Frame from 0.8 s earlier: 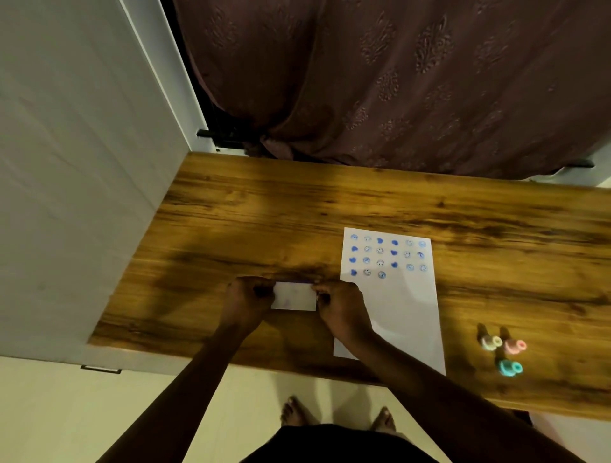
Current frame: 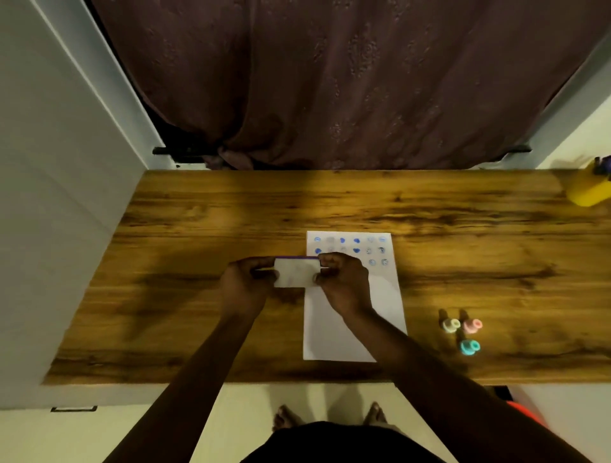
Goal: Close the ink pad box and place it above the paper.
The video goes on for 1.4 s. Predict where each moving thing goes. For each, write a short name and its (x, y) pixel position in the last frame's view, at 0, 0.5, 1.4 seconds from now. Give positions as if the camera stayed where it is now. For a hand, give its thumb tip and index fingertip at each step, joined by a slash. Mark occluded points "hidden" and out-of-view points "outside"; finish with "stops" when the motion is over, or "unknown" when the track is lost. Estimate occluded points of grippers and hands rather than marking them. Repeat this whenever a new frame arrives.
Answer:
white rectangular ink pad box: (297, 272) (409, 263) (453, 285)
left hand: (277, 276)/(272, 261) (385, 263)/(383, 248) (436, 282)/(432, 273)
right hand: (317, 277)/(319, 257) (431, 271)/(432, 255) (474, 290)/(474, 278)

